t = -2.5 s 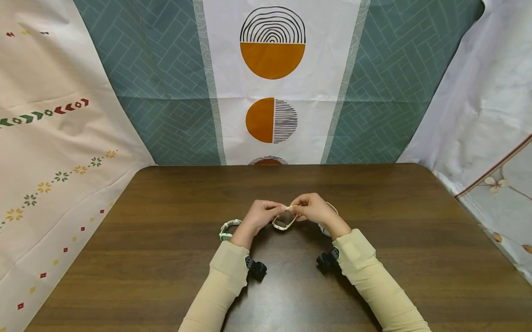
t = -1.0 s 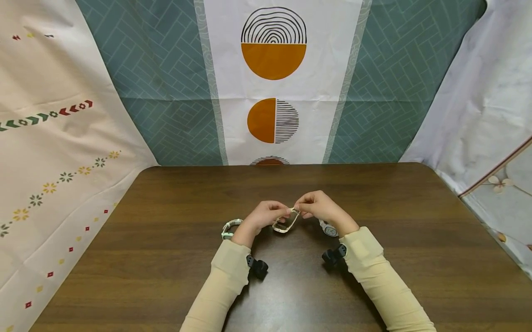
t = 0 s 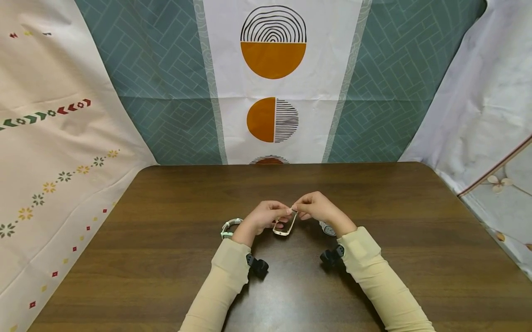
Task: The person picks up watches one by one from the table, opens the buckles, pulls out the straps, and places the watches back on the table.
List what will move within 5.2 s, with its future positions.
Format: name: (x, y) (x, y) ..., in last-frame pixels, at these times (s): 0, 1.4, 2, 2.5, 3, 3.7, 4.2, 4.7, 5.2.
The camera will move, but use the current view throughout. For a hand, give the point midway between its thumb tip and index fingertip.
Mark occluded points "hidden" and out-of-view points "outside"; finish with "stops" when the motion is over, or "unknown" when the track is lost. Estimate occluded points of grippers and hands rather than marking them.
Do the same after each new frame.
beige wristwatch: (284, 230) (286, 225) (285, 225) (299, 223) (292, 223) (288, 226) (286, 226) (287, 221) (286, 219)
left hand: (289, 213) (288, 211) (287, 211) (285, 211) (286, 208) (290, 207) (289, 206) (286, 201) (283, 197)
right hand: (292, 209) (292, 201) (292, 200) (299, 195) (297, 195) (292, 195) (289, 196) (290, 195) (286, 201)

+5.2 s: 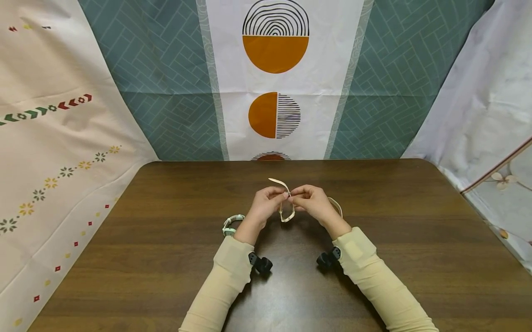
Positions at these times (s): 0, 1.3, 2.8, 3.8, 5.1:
left hand: (285, 193) (284, 193) (284, 195) (281, 191) (273, 185)

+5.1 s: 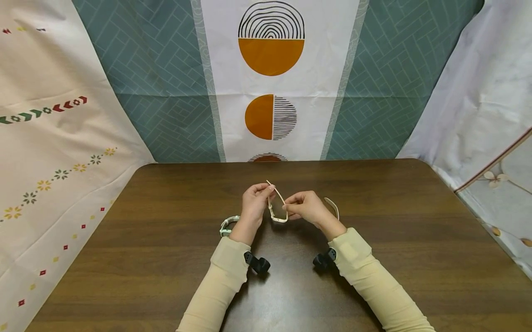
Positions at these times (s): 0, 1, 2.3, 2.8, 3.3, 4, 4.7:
left hand: (270, 186) (268, 184) (266, 199) (268, 204) (268, 202) (267, 198) (251, 193)
right hand: (281, 207) (283, 208) (287, 217) (288, 217) (287, 214) (289, 209) (278, 197)

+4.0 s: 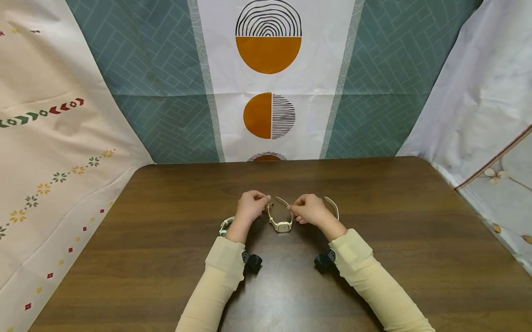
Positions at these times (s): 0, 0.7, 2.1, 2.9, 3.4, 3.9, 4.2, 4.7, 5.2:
mint green wristwatch: (225, 227) (225, 227) (231, 233) (242, 220) (252, 214) (256, 214) stops
left hand: (266, 198) (250, 192) (229, 225) (239, 210) (249, 205) (253, 206) stops
right hand: (289, 209) (277, 197) (236, 225) (243, 210) (253, 204) (255, 203) (257, 200) stops

